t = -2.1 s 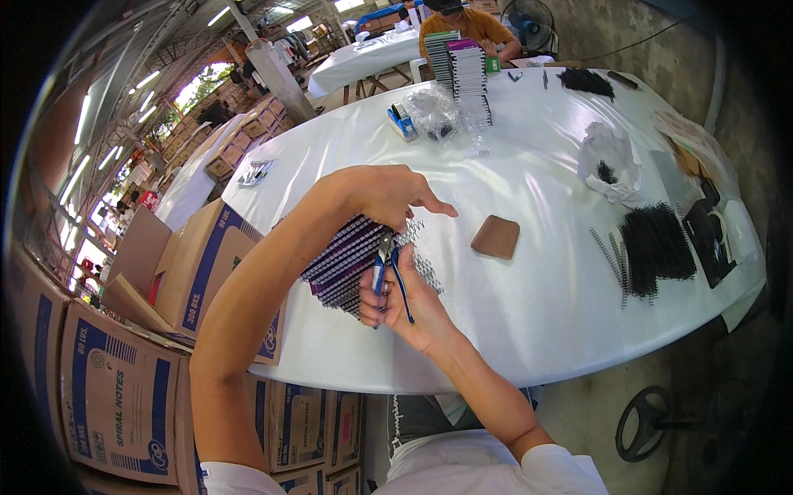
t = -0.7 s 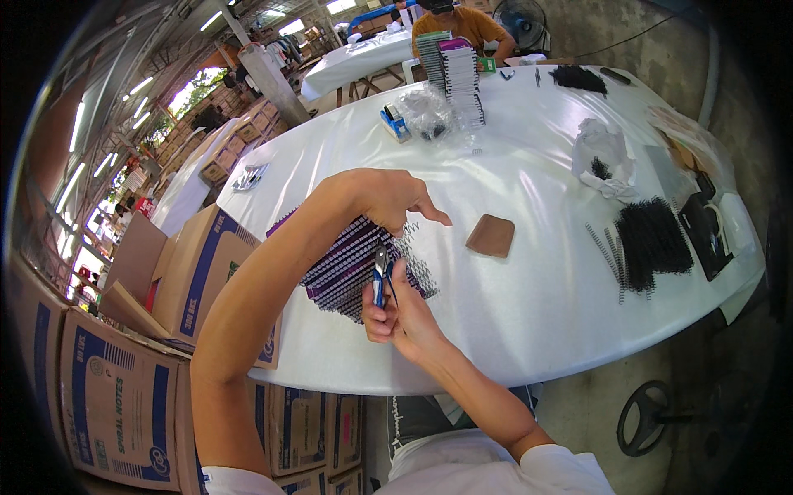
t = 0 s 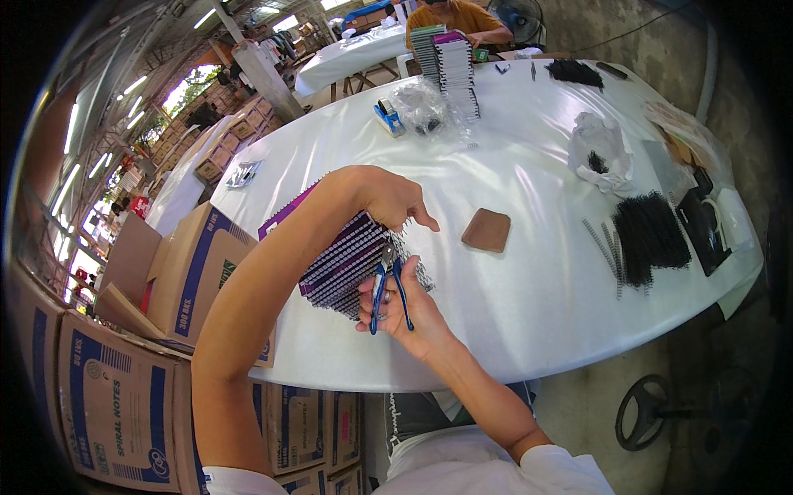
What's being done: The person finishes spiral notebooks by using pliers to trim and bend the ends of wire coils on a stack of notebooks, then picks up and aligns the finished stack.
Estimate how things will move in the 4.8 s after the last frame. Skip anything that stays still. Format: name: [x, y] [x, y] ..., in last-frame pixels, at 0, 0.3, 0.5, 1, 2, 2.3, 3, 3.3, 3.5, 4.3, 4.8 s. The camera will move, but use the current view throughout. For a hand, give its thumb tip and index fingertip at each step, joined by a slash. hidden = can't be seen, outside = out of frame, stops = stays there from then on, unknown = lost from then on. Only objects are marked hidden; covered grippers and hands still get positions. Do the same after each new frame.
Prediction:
blue-handled pliers: [389, 280] [396, 264] [390, 294] [388, 293] [387, 295] [385, 294] [388, 299] [388, 296] [391, 299] [393, 300] [400, 303]
left hand: [390, 228]/[435, 229] [394, 227]/[423, 231] [393, 234]/[419, 238] [397, 238]/[420, 234] [400, 245]/[401, 243] [401, 243]/[402, 241] [396, 259]/[403, 242] [400, 251]/[403, 239] [403, 253]/[405, 243] [410, 259]/[413, 251] [411, 261]/[422, 260]
right hand: [417, 251]/[365, 289] [423, 253]/[386, 292] [413, 265]/[366, 303] [413, 271]/[372, 310] [411, 269]/[368, 306] [412, 277]/[371, 315] [410, 274]/[372, 313] [413, 278]/[374, 316] [414, 277]/[372, 312] [417, 281]/[377, 318] [422, 282]/[381, 315]

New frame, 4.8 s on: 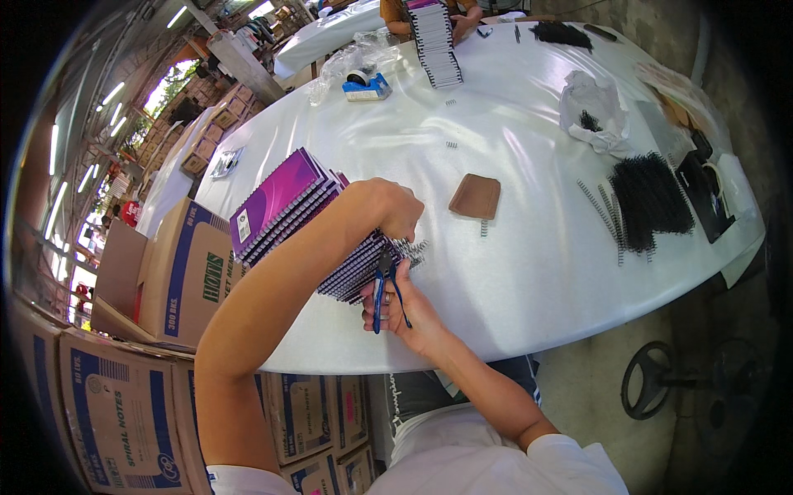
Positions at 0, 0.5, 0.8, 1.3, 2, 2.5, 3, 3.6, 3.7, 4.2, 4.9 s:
blue-handled pliers: [385, 282] [388, 285] [388, 282] [390, 289] [393, 294] [392, 284] [393, 283] [394, 290] [392, 290] [395, 292] [398, 295]
left hand: [394, 236]/[406, 234] [394, 243]/[407, 241] [397, 240]/[410, 240] [397, 244]/[410, 243] [397, 247]/[418, 244] [405, 251]/[412, 245] [404, 249]/[410, 247] [409, 247]/[407, 245] [408, 247]/[406, 247] [414, 246]/[408, 246] [409, 255]/[408, 249]
right hand: [407, 258]/[366, 296] [408, 258]/[371, 296] [408, 264]/[373, 304] [410, 265]/[373, 302] [413, 267]/[375, 304] [411, 265]/[374, 302] [414, 263]/[384, 302] [415, 265]/[379, 299] [414, 265]/[381, 301] [414, 271]/[375, 305] [420, 270]/[382, 305]

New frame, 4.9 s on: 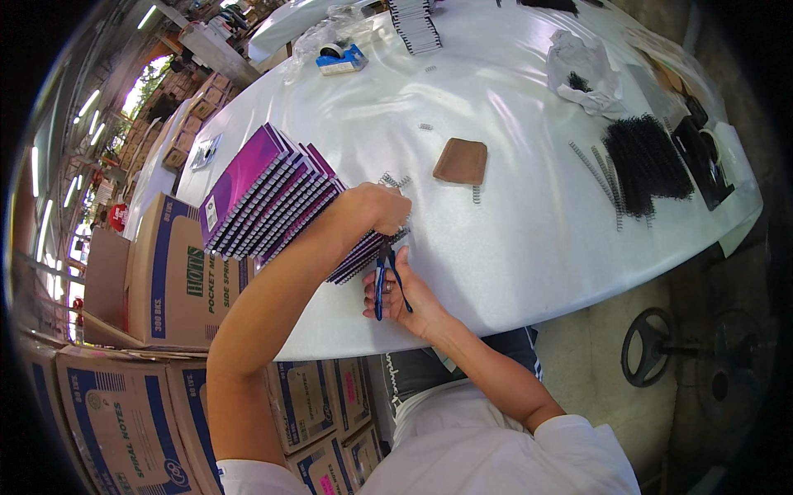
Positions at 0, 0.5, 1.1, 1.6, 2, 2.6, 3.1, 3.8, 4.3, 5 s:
right hand: [406, 243]/[369, 283] [408, 242]/[374, 282] [405, 247]/[375, 287] [406, 251]/[372, 292] [405, 249]/[372, 289] [408, 247]/[375, 287] [403, 239]/[384, 281] [408, 244]/[383, 284] [411, 240]/[383, 280] [408, 240]/[393, 278]

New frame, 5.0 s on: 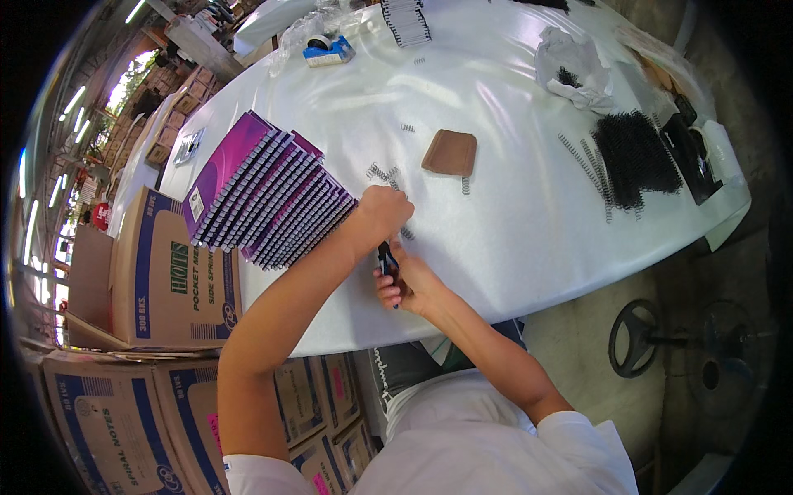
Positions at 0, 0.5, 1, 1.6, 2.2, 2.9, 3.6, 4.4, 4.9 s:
blue-handled pliers: [388, 264] [539, 194] [531, 197] stops
brown leather-like pad: [450, 153] [450, 153] [478, 145] [502, 126] stops
bunch of black wire coil clippings: hidden [402, 206] [411, 229] [410, 221] [431, 232] [410, 236] [405, 233] [533, 106] [555, 68]
left hand: [390, 220]/[391, 217] [428, 243]/[428, 214] [403, 294]/[377, 258] [462, 278]/[440, 234] [437, 251]/[403, 220] [411, 285]/[398, 250] [381, 290]/[371, 261] [449, 272]/[465, 239] [336, 322]/[283, 307]
right hand: [395, 234]/[380, 273] [499, 198]/[519, 172] [479, 136]/[480, 111] [368, 161]/[364, 161] [443, 271]/[406, 209] [409, 252]/[405, 235] [404, 245]/[397, 235] [539, 80]/[537, 89] [543, 69]/[551, 66]

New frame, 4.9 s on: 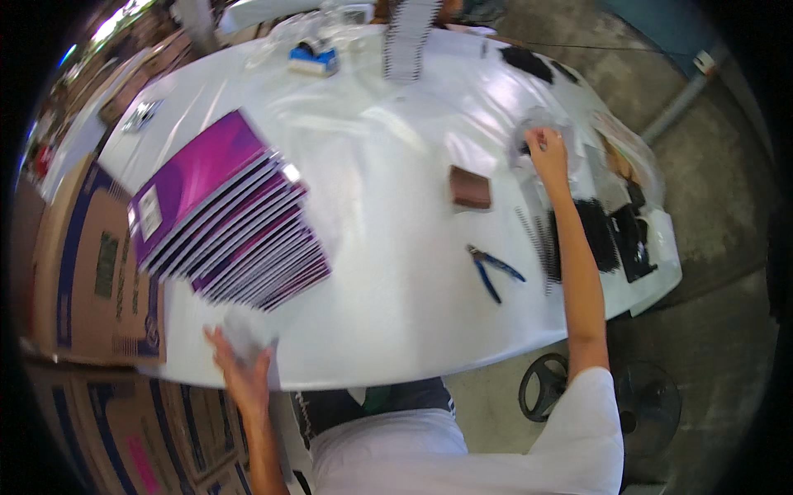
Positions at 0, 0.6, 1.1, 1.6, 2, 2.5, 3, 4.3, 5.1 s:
blue-handled pliers: [488, 266] [431, 288] [411, 297] [307, 291] [301, 288] [295, 293] [297, 296] [302, 287] [304, 288]
stack of purple spiral notebooks: [230, 217] [243, 216] [256, 194] [253, 203] [257, 200] stops
left hand: [266, 353]/[213, 330] [282, 301]/[250, 275] [273, 275]/[242, 238] [309, 271]/[238, 246] [311, 270]/[241, 244] [318, 270]/[243, 246] stops
right hand: [523, 141]/[531, 139] [451, 294]/[439, 269] [442, 304]/[418, 275] [357, 280]/[331, 275] [349, 279]/[329, 275] [342, 282]/[329, 277] [350, 284]/[332, 279] [351, 284]/[354, 280] [352, 279]/[335, 269]

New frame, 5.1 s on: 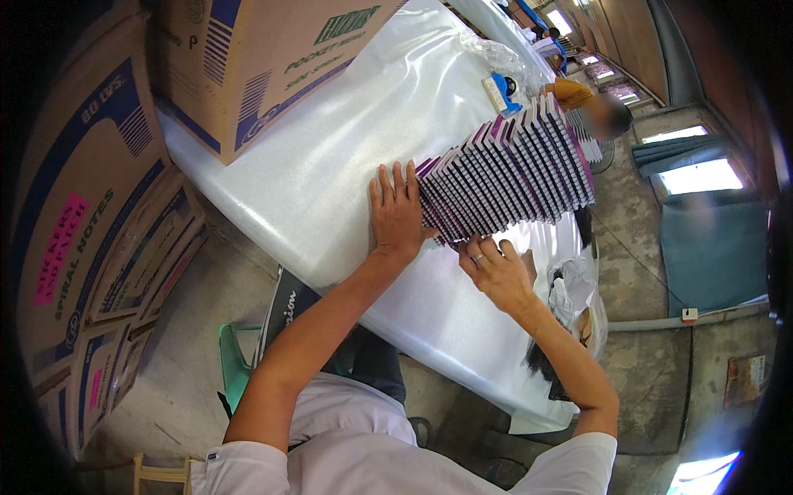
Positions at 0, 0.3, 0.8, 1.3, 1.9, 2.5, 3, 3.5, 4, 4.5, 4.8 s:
blue-handled pliers: [463, 247] [463, 249] [464, 248] [473, 244] [476, 242] [481, 248] [480, 245] [480, 249] [485, 245] [492, 241] [491, 242]
left hand: [435, 234]/[407, 163] [439, 233]/[407, 162] [440, 233]/[406, 162] [444, 229]/[410, 158] [452, 231]/[419, 156] [455, 230]/[421, 154] [453, 229]/[420, 154] [454, 231]/[422, 157] [457, 227]/[422, 157] [467, 229]/[432, 157] [469, 229]/[429, 156]
right hand: [473, 267]/[468, 250] [472, 266]/[474, 251] [476, 270]/[473, 253] [485, 263]/[476, 245] [493, 260]/[485, 240] [501, 262]/[493, 242] [494, 264]/[487, 247] [488, 271]/[495, 254] [497, 265]/[498, 247] [512, 259]/[502, 240] [506, 264]/[506, 248]

